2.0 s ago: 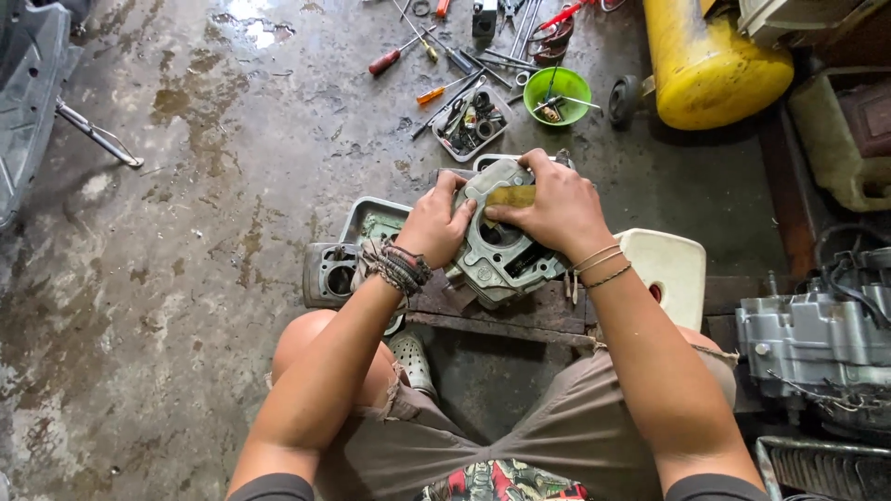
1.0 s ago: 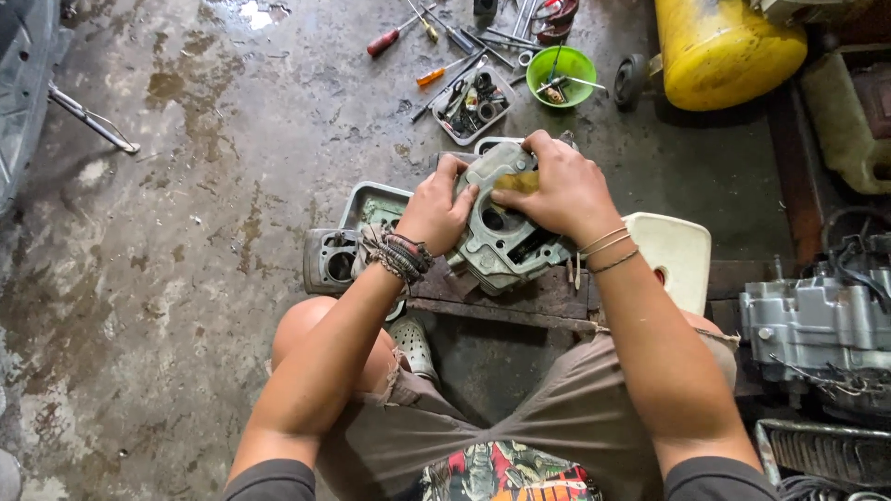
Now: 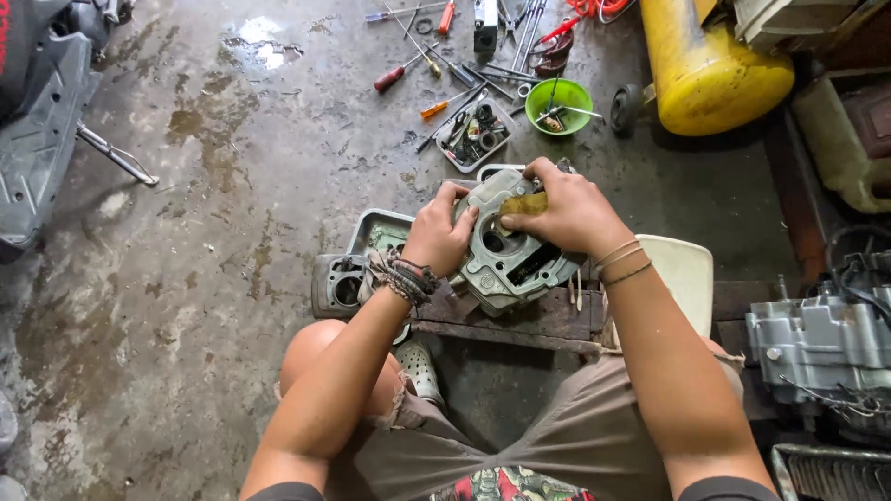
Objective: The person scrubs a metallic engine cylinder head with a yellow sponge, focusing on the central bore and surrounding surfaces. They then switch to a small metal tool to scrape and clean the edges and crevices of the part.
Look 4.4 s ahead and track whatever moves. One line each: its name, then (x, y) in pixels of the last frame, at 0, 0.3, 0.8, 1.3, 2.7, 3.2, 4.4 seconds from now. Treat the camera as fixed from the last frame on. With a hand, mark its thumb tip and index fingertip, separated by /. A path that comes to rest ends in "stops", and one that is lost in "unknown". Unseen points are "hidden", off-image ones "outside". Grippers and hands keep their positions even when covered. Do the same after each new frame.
right hand: (503, 222)/(527, 179) (498, 223)/(525, 181) (495, 221)/(526, 183) (480, 223)/(531, 188) (494, 223)/(529, 186) (484, 223)/(529, 187) (501, 224)/(530, 184)

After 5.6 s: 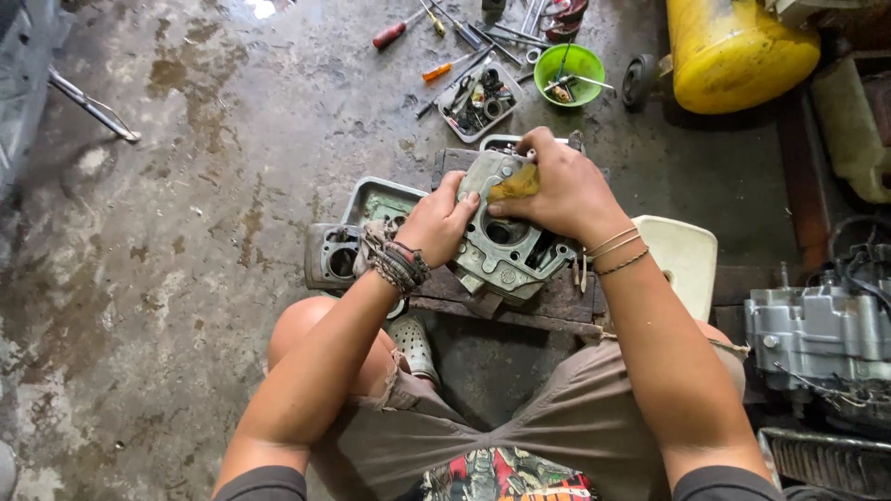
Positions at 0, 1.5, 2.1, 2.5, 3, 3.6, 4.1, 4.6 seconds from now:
right hand: (494, 214)/(518, 155) (494, 215)/(519, 190) stops

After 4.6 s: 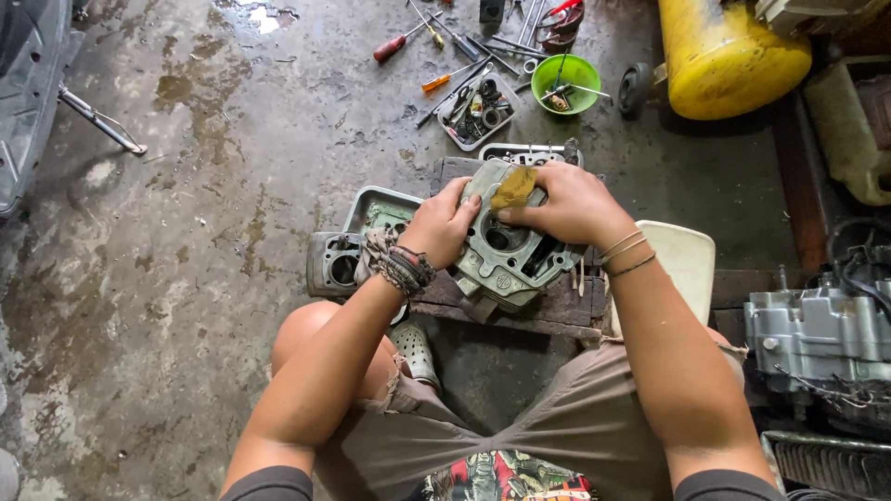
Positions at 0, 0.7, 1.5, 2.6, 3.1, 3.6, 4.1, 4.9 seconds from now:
yellow and gray abrasive pad: (514, 188) (528, 188) (593, 145) (498, 184) (509, 182) (508, 199) (505, 198) (519, 177)
left hand: (477, 196)/(479, 181) (476, 197)/(479, 181) (451, 210)/(434, 197) (472, 188)/(473, 186) (496, 197)/(470, 162) (487, 202)/(489, 203) (483, 202)/(485, 202) (509, 290)/(471, 166)
right hand: (496, 216)/(514, 196) (520, 204)/(533, 189) (566, 154)/(577, 146) (512, 194)/(510, 175) (520, 189)/(523, 177) (505, 206)/(515, 145) (507, 192)/(509, 190) (522, 183)/(521, 182)

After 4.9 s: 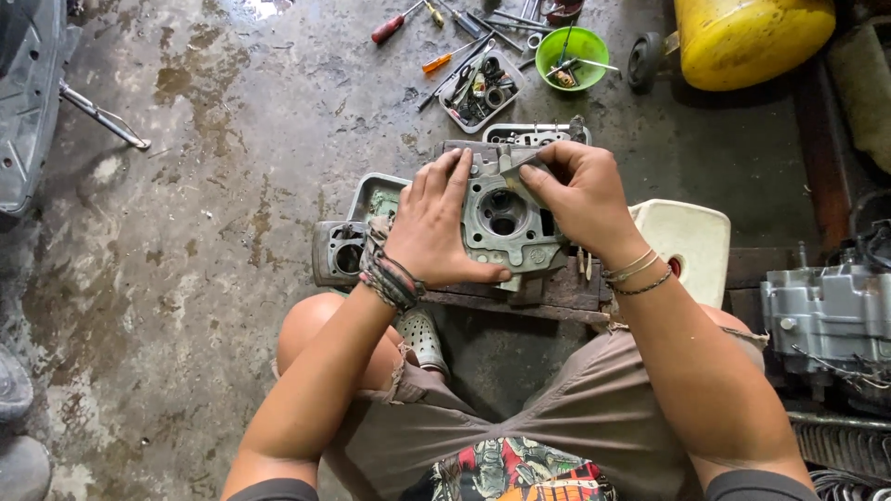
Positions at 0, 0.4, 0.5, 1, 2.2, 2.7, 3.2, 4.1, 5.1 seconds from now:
yellow and gray abrasive pad: (518, 160) (502, 200) (496, 204) (488, 221) hidden hidden hidden (496, 207) (508, 221)
left hand: (510, 278)/(468, 151) (510, 293)/(464, 155) (503, 299)/(467, 153) (505, 289)/(470, 145) (464, 187)/(457, 164) stops
right hand: (520, 166)/(520, 166) (504, 206)/(507, 199) (495, 207)/(497, 205) (493, 234)/(488, 229) (491, 230)/(487, 228) (494, 220)/(489, 215) (488, 235)/(480, 229) (505, 213)/(498, 212) (493, 204)/(500, 142)

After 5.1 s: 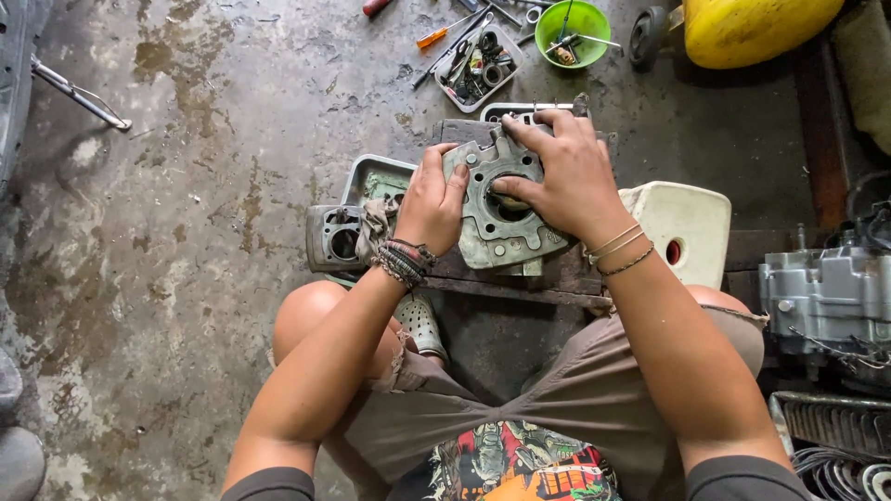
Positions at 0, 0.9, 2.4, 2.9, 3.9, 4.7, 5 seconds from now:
yellow and gray abrasive pad: (512, 203) (496, 193) hidden hidden hidden hidden hidden
right hand: (497, 185)/(505, 119) (492, 214)/(491, 195) (461, 231)/(499, 187) (462, 234)/(494, 194) (467, 231)/(497, 193) stops

